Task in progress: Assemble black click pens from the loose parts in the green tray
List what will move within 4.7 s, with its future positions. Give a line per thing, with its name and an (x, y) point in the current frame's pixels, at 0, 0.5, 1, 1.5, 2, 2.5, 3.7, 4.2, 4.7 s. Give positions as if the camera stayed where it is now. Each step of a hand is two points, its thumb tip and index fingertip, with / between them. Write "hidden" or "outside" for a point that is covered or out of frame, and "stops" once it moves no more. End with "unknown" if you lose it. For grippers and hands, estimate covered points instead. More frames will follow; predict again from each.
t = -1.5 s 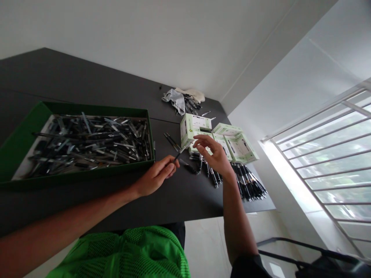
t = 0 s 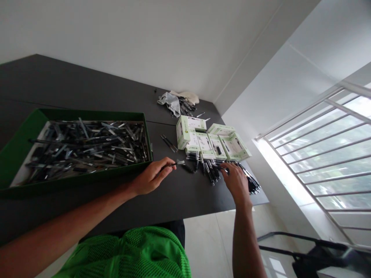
black click pen barrel with refill: (173, 164) (176, 159) (175, 164) (174, 165) (173, 165) (172, 165) (173, 164) (175, 161) (170, 155)
black pen grip section with silver tip: hidden (223, 159) (201, 150) (197, 150) (188, 155) (191, 153) (217, 145) (220, 147) (197, 169)
right hand: (223, 169)/(220, 166) (222, 163)/(219, 159) (200, 149)/(198, 148) (197, 149)/(194, 149) (181, 158)/(180, 156) (184, 156)/(184, 154) (216, 130)/(208, 144) (226, 132)/(214, 146) (186, 172)/(184, 172)

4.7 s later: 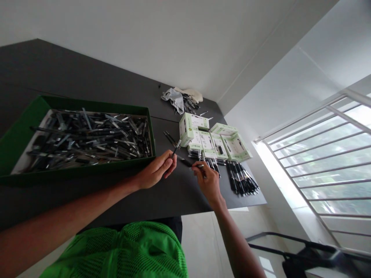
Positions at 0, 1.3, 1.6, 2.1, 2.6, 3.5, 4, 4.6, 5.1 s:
black click pen barrel with refill: (174, 151) (174, 153) (174, 153) (178, 160) (178, 159) (174, 162) stops
black pen grip section with silver tip: (199, 167) (196, 179) (193, 177) (210, 144) (203, 145) (187, 153) (185, 155) stops
right hand: (188, 170)/(186, 170) (193, 175)/(194, 185) (192, 171)/(189, 176) (209, 142)/(204, 144) (200, 143)/(196, 147) (180, 154)/(184, 158) (182, 157)/(178, 156) (176, 158)/(180, 155) (177, 161)/(176, 152)

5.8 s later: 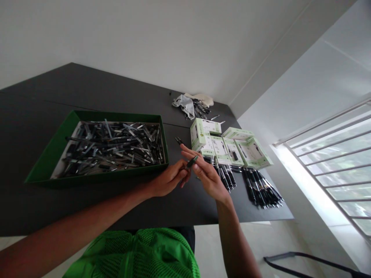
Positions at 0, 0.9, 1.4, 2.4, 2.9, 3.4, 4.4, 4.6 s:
black click pen barrel with refill: (185, 168) (184, 170) (200, 171) (270, 197) hidden hidden hidden hidden
black pen grip section with silver tip: (192, 161) (178, 152) (190, 157) (262, 185) hidden hidden hidden hidden
small clear plastic pen part: (199, 179) (199, 179) (199, 179) (199, 179) (199, 179) (199, 179) (228, 149) (227, 148)
left hand: (189, 171)/(191, 173) (185, 164)/(186, 168) (190, 173)/(197, 161) (188, 169)/(198, 163) (195, 179)/(197, 176) (195, 175)/(195, 175) (194, 173)/(196, 182) (195, 173)/(194, 184)
right hand: (192, 166)/(180, 155) (192, 171)/(193, 169) (206, 177)/(204, 174) (265, 191)/(263, 190) (214, 185)/(211, 181) (200, 178)/(198, 178) (228, 149)/(225, 149) (228, 149)/(225, 148)

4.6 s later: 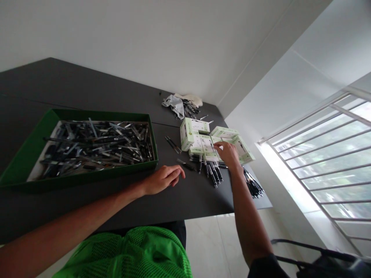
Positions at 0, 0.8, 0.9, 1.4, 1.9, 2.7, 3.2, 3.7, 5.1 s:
black click pen barrel: hidden hidden hidden hidden hidden hidden (204, 168) (189, 162) (131, 160)
left hand: (183, 170)/(182, 180) (180, 180)/(184, 185) (188, 174)/(193, 176) (184, 166)/(186, 163) (183, 182)/(192, 177) (183, 186)/(193, 180) (183, 185)/(194, 180) (185, 168)/(190, 164) (123, 136)/(133, 138)
right hand: (216, 146)/(213, 146) (219, 156)/(218, 157) (223, 158)/(221, 161) (239, 167)/(232, 169) (252, 180)/(242, 177) (233, 183)/(235, 184) (203, 168)/(204, 171) (189, 170)/(188, 169) unknown

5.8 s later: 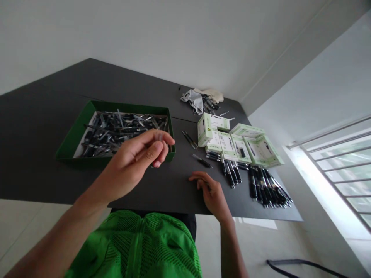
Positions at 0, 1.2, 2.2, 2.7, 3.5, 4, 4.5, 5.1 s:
black click pen barrel: (164, 144) hidden (158, 168) (162, 172) (163, 173) (163, 170) (162, 169) (161, 157)
thin pen ink refill: (191, 139) (190, 134) (177, 154) (177, 160) (178, 164) (174, 160) (168, 163) hidden
left hand: (167, 143)/(173, 145) (167, 167)/(173, 178) (162, 167)/(169, 171) (166, 173)/(171, 181) (164, 174)/(169, 183) (165, 171)/(170, 180) (166, 169)/(172, 175) (162, 161)/(165, 168)
right hand: (200, 179)/(193, 173) (191, 138)/(191, 140) (181, 155)/(178, 154) (187, 152)/(182, 137) (186, 159)/(182, 142) (183, 156)/(179, 142) (174, 158)/(169, 147) (211, 164)/(207, 162)

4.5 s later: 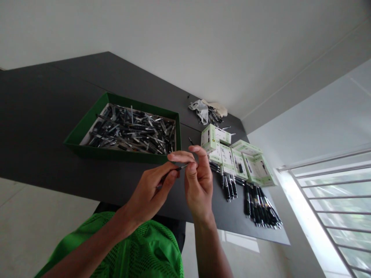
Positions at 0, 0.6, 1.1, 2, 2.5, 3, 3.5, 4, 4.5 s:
black click pen barrel: (173, 171) (172, 159) (174, 164) (175, 172) (177, 176) (180, 177) (180, 179) stops
black pen grip section with silver tip: hidden hidden (226, 174) (223, 170) (211, 177) (209, 178) (199, 180) (194, 182) (194, 183)
left hand: (178, 171)/(181, 178) (173, 162)/(173, 171) (175, 165)/(173, 178) (176, 174)/(178, 177) (175, 179)/(177, 180) (179, 180)/(180, 179) (188, 185)/(186, 176) (185, 184)/(186, 179) (186, 183)/(188, 180)
right hand: (192, 162)/(188, 150) (213, 174)/(209, 171) (225, 169)/(222, 167) (219, 173)/(219, 168) (210, 181)/(208, 176) (206, 181)/(202, 177) (194, 183)/(189, 178) (194, 182)/(190, 178) (196, 186)/(194, 185)

